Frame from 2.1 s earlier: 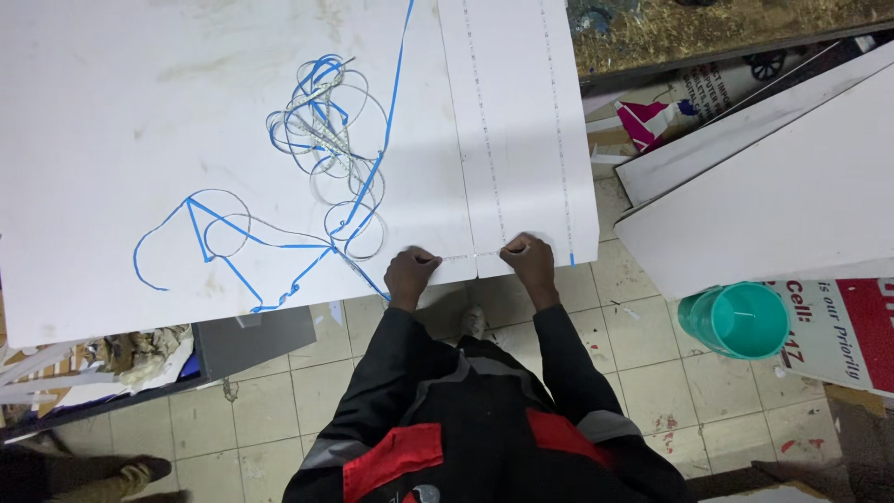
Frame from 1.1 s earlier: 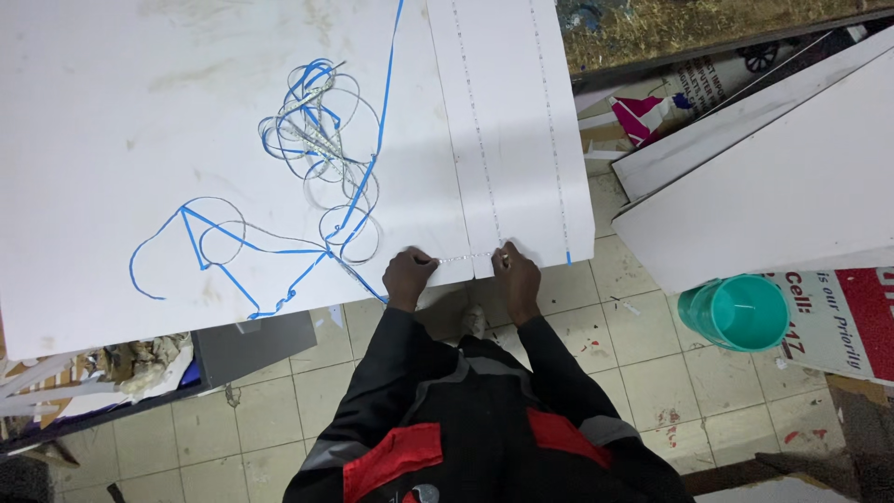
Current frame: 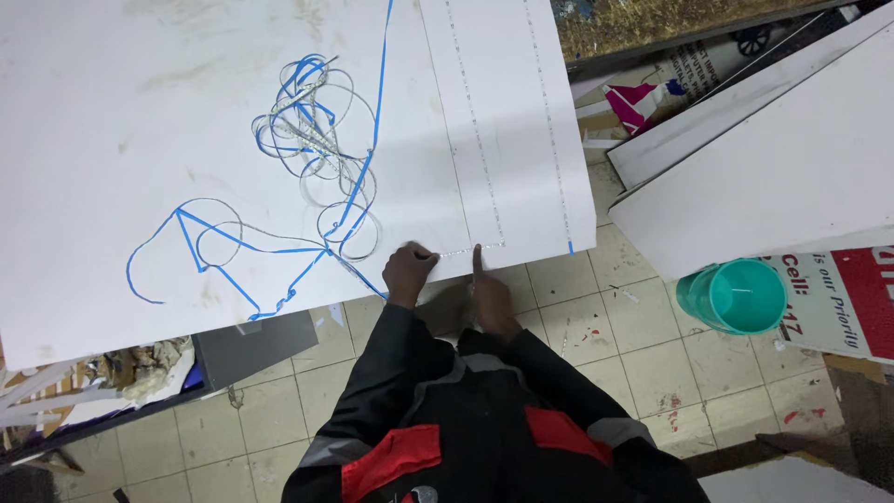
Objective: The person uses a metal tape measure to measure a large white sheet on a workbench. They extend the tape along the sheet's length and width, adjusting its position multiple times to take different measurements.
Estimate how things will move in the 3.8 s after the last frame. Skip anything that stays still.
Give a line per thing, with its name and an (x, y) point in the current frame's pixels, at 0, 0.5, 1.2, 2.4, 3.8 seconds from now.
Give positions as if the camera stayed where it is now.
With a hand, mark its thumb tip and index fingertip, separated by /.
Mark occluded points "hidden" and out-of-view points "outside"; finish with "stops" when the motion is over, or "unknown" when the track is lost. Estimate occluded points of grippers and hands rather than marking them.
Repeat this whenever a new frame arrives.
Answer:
long white strip with peeling blue backing: (330, 246) (331, 248) (325, 256) (288, 247) (248, 255)
left hand: (441, 261)/(434, 263) (419, 263)/(417, 267) (300, 275)/(293, 282) (105, 128)/(100, 80) (385, 246)/(375, 226)
right hand: (467, 291)/(472, 255) (444, 301)/(453, 250) (439, 304)/(456, 255) (408, 266)/(442, 236) (415, 267)/(444, 238)

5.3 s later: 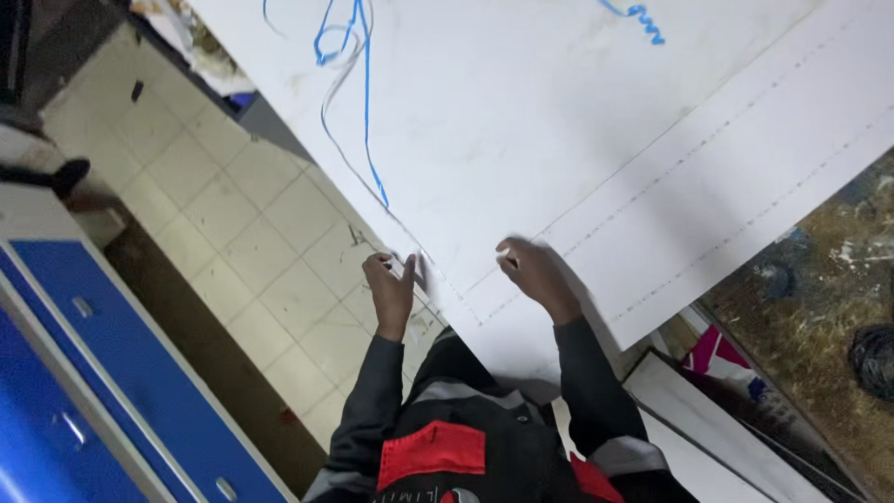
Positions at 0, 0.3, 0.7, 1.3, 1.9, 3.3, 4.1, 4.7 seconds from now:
long white strip with peeling blue backing: (387, 210) (388, 209) (384, 199) (384, 199) (384, 199) (423, 151) (419, 146) (411, 148)
left hand: (413, 260)/(390, 263) (444, 261)/(432, 261) (443, 278)/(448, 291) (454, 316)/(453, 329) (434, 274)/(435, 276) (432, 259)/(430, 258) (438, 267)/(422, 258) (441, 254)/(442, 250)
right hand: (500, 271)/(498, 257) (509, 283)/(503, 268) (591, 380)/(585, 382) (640, 296)/(649, 260) (498, 275)/(485, 259) (414, 251)/(425, 232) (440, 228)/(447, 230) (421, 230)/(428, 218)

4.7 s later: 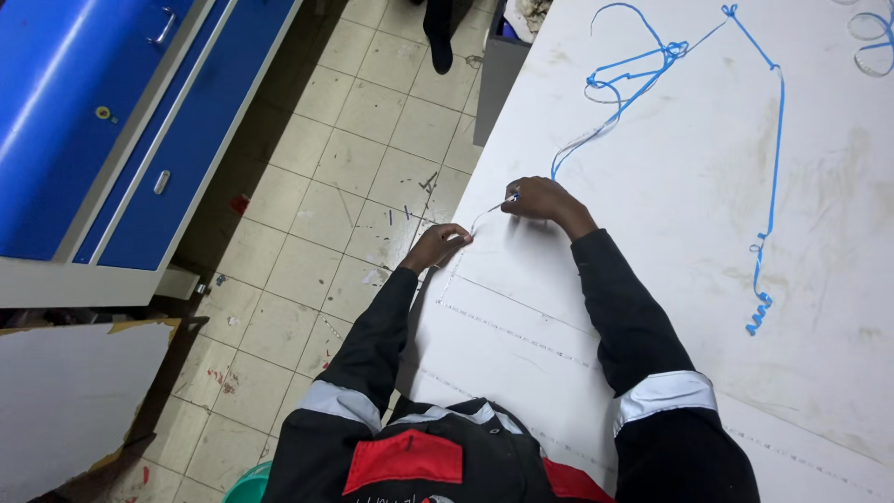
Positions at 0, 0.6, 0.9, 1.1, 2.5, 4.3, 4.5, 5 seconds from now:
long white strip with peeling blue backing: (553, 170) (560, 244) (573, 247) (573, 255) (517, 167) (631, 124) (604, 122) (594, 124)
left hand: (483, 237)/(485, 238) (486, 246)/(482, 240) (486, 242)/(482, 238) (483, 243)/(482, 239) (484, 242)/(478, 237) (515, 157)/(523, 156) (515, 154)/(522, 155) (520, 172)/(535, 173)
right hand: (494, 211)/(504, 214) (565, 259)/(558, 260) (588, 261)/(581, 258) (603, 248)/(594, 263) (538, 138)/(538, 144) outside unknown

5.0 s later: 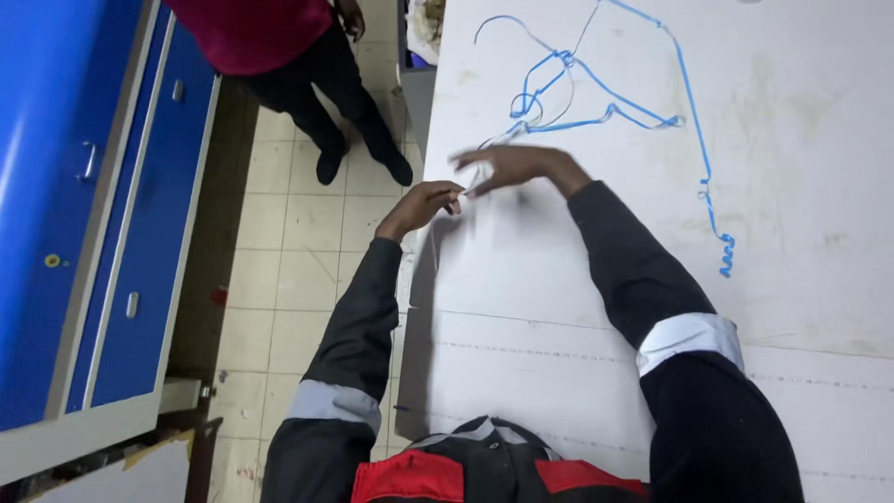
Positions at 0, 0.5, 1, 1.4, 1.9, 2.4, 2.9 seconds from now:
long white strip with peeling blue backing: (517, 133) (501, 174) (555, 213) (566, 223) (570, 237) (592, 259) (618, 276)
left hand: (463, 198)/(477, 195) (443, 226)/(440, 179) (430, 266)/(434, 260) (448, 270)/(451, 271) (459, 257)/(455, 269) (446, 270)/(451, 269) (441, 266)/(445, 271)
right hand: (467, 197)/(453, 166) (499, 153)/(524, 178) (594, 186)/(598, 192) (616, 217)/(612, 212) (618, 231)/(612, 231) (647, 257)/(639, 263) (687, 288)/(690, 297)

